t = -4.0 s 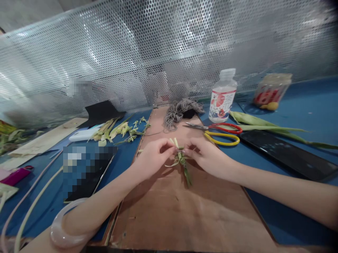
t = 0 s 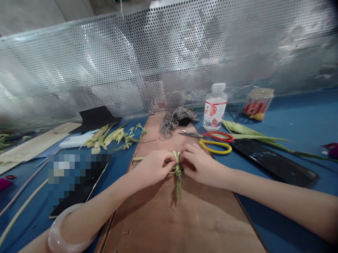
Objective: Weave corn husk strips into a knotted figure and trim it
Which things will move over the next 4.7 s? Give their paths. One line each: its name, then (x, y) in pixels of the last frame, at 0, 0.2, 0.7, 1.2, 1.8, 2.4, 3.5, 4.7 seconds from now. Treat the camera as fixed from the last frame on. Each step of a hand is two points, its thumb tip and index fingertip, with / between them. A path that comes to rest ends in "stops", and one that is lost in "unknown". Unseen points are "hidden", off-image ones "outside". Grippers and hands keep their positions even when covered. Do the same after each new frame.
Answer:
knotted corn husk figure: (178, 171) (177, 167) (178, 162) (182, 162) (182, 160) (178, 161) (177, 158) (175, 156)
left hand: (175, 162)/(176, 168) (174, 160)/(176, 165) (173, 156)/(177, 158) (175, 159)/(179, 160) (175, 159)/(179, 158) (180, 156)/(181, 155) (177, 153)/(179, 151) (173, 155)/(179, 152)
right hand: (185, 165)/(183, 166) (184, 163)/(183, 165) (185, 156)/(180, 158) (191, 160)/(195, 165) (191, 156)/(195, 163) (186, 154)/(182, 156) (183, 150)/(188, 162) (181, 155)/(185, 164)

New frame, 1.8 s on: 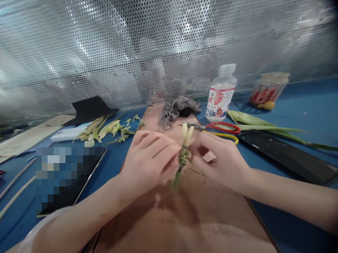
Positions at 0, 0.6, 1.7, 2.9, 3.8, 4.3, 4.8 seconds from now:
knotted corn husk figure: (184, 155) (178, 156) (178, 152) (174, 149) (172, 133) (172, 133) (177, 143)
left hand: (175, 153)/(180, 152) (181, 149)/(182, 148) (177, 146)/(180, 143) (172, 149)/(179, 145) (182, 142)/(191, 143) (178, 144)/(181, 146) (172, 144)/(171, 147)
right hand: (194, 149)/(199, 158) (188, 147)/(183, 150) (185, 142)/(191, 157) (182, 148)/(186, 159) (185, 139)/(184, 151) (185, 139)/(185, 151) (185, 141)/(189, 155)

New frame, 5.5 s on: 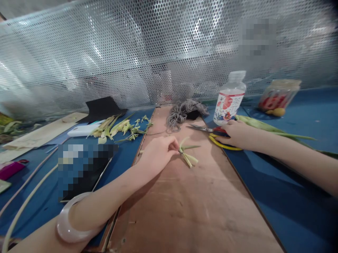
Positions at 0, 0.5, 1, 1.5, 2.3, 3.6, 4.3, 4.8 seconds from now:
knotted corn husk figure: (183, 152) (184, 150) (181, 147) (173, 146) (172, 145) (179, 147) (186, 129) (186, 127)
red and yellow scissors: (219, 135) (220, 135) (210, 126) (195, 168) (213, 172) (228, 159) (232, 157) (232, 156)
left hand: (179, 152)/(180, 151) (180, 150)/(180, 149) (177, 146)/(177, 142) (173, 143)/(171, 140) (174, 142)/(172, 140) (180, 135)/(171, 131) (183, 136)/(172, 131) (182, 136)/(172, 131)
right hand: (214, 137)/(223, 134) (213, 136)/(224, 136) (207, 119)/(210, 133) (205, 152)/(207, 174) (199, 158)/(207, 183) (207, 152)/(206, 170) (208, 151)/(205, 170) (202, 152)/(201, 172)

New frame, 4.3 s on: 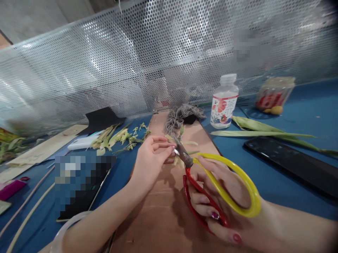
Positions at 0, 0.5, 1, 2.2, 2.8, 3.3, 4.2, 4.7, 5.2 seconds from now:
right hand: (203, 161)/(200, 183) (196, 164)/(196, 185) (200, 163)/(201, 184) (200, 163)/(203, 185) (201, 162)/(200, 186) (201, 163)/(201, 187) (201, 164)/(203, 190) (203, 164)/(200, 187) (202, 164)/(209, 189)

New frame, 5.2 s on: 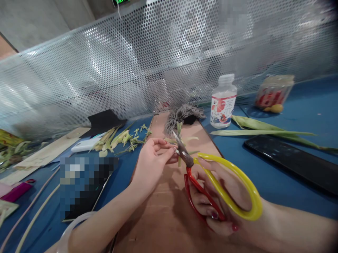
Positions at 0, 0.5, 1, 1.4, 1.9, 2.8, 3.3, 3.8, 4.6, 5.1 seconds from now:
knotted corn husk figure: (180, 134) (180, 134) (178, 132) (173, 131) stops
left hand: (178, 148)/(165, 144) (178, 147)/(165, 144) (176, 146)/(163, 142) (171, 144)/(159, 140) (170, 143)/(158, 139) (171, 143)/(157, 140) (171, 144)/(156, 142) (171, 144)/(156, 142) (170, 143)/(155, 141) (167, 143)/(155, 138)
right hand: (200, 163)/(207, 188) (200, 163)/(207, 189) (198, 163)/(200, 188) (194, 163)/(197, 185) (196, 161)/(198, 183) (195, 165)/(198, 184) (196, 165)/(196, 184) (196, 162)/(195, 184) (195, 163)/(195, 184) (197, 161)/(199, 183)

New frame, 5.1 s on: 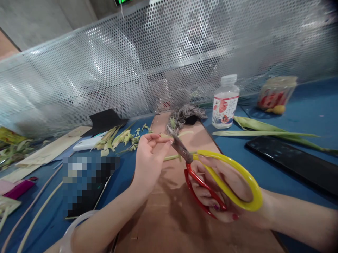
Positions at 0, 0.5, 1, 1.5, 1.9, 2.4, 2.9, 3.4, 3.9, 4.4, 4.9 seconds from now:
knotted corn husk figure: (175, 129) (174, 130) (175, 131) (175, 133) (178, 136) (180, 136) (179, 136) (176, 135) (175, 137) (171, 141) (173, 145)
red and yellow scissors: (213, 176) (213, 176) (213, 177) (214, 177) (213, 177) (213, 176) (213, 177) (213, 177) (213, 175) (213, 179) (214, 185)
left hand: (171, 142)/(158, 137) (172, 141)/(160, 137) (172, 141)/(162, 138) (172, 141)/(161, 136) (173, 142)/(162, 137) (175, 144)/(164, 139) (175, 143)/(164, 140) (173, 142)/(162, 138) (168, 139)/(162, 135) (163, 136)/(160, 135) (167, 141)/(166, 140)
right hand: (200, 160)/(202, 182) (199, 160)/(203, 179) (199, 160)/(203, 182) (198, 159)/(203, 181) (199, 157)/(206, 181) (200, 157)/(207, 183) (198, 157)/(204, 180) (198, 159)/(206, 182) (200, 156)/(209, 181) (200, 159)/(210, 185) (198, 164)/(204, 190)

